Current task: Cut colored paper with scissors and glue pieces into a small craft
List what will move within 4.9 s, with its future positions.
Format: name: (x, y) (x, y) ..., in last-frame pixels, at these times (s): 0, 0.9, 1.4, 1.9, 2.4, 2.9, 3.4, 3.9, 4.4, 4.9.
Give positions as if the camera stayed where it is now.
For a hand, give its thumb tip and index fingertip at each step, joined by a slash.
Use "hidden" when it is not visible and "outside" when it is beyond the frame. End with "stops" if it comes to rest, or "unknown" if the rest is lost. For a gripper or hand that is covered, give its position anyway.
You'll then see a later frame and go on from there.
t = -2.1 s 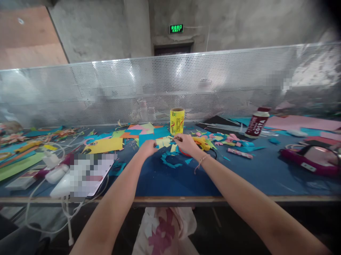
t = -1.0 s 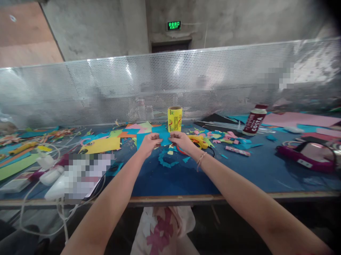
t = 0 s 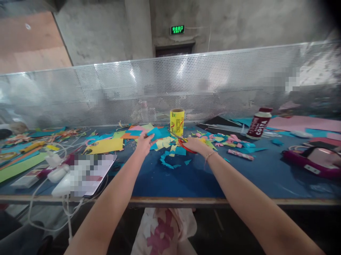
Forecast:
red-handled scissors: (179, 148) (171, 146) (170, 145) (170, 144) (171, 145) (170, 144) (171, 144) (171, 144) (179, 149) (180, 153)
blue paper sheet: (154, 134) (155, 134) (154, 134) (154, 134) (156, 134) (156, 134) (157, 134) (157, 135) (156, 135) (145, 142)
left hand: (155, 134)/(151, 134) (155, 133)/(151, 132) (155, 133)/(149, 134) (155, 133)/(150, 133) (157, 135)/(154, 134) (158, 135)/(155, 132) (157, 135)/(154, 133) (159, 136)/(157, 134) (156, 136)/(153, 133) (166, 141)/(162, 138)

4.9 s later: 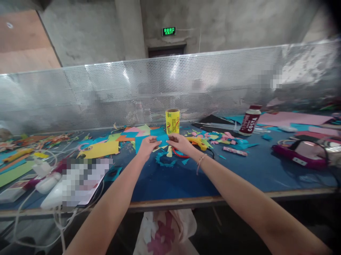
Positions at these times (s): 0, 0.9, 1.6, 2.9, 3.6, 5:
left hand: (162, 141)/(159, 138) (162, 140)/(159, 138) (164, 142)/(164, 139) stops

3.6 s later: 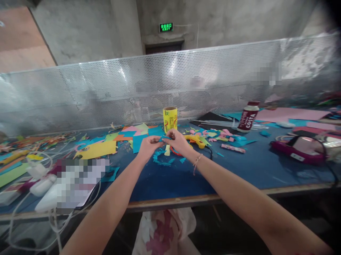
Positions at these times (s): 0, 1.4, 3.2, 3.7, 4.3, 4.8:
red-handled scissors: (174, 152) (174, 152) (174, 146) (174, 140) (164, 143) (164, 144)
small blue paper strip: (162, 139) (161, 139) (149, 136) (147, 134) stops
left hand: (165, 143)/(162, 139) (163, 142)/(161, 138) (153, 134)/(152, 135) (150, 134)/(149, 133) stops
right hand: (163, 139)/(168, 137) (162, 140)/(166, 135) (177, 149)/(179, 146) (168, 140)/(170, 141) (160, 146)/(164, 150) (159, 146)/(163, 150)

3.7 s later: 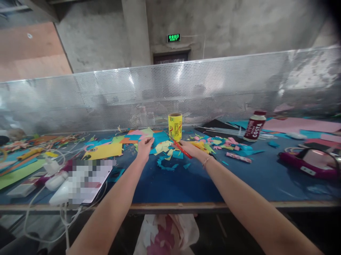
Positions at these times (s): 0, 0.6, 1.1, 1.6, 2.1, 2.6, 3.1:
red-handled scissors: (178, 146) (168, 148) stops
right hand: (172, 146)/(174, 147) (165, 151)/(168, 155) (163, 151)/(167, 155) stops

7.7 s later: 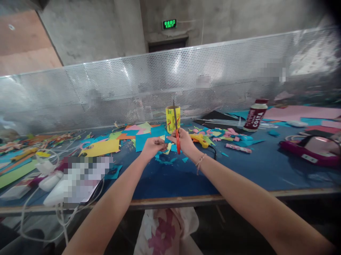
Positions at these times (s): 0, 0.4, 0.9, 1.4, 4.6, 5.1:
red-handled scissors: hidden (176, 131) (174, 134) (194, 125) (181, 129) (181, 129)

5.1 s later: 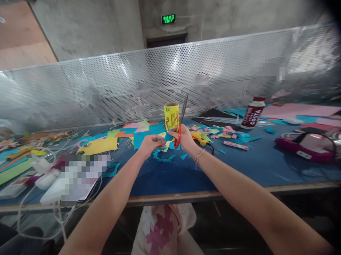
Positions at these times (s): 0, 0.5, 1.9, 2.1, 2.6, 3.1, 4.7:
red-handled scissors: (180, 127) (179, 128) (177, 131) (175, 131) stops
left hand: (167, 141)/(164, 140) (165, 142)/(164, 142) (165, 139)/(167, 137) (164, 137)/(165, 137) (161, 133)/(160, 134) (160, 133)/(159, 135) (157, 131)/(159, 136)
right hand: (167, 131)/(176, 130) (166, 132)/(174, 133) (165, 136)/(171, 138) (164, 134)/(171, 138) (162, 137)/(171, 134) (162, 136)/(172, 134) (166, 135)/(173, 132)

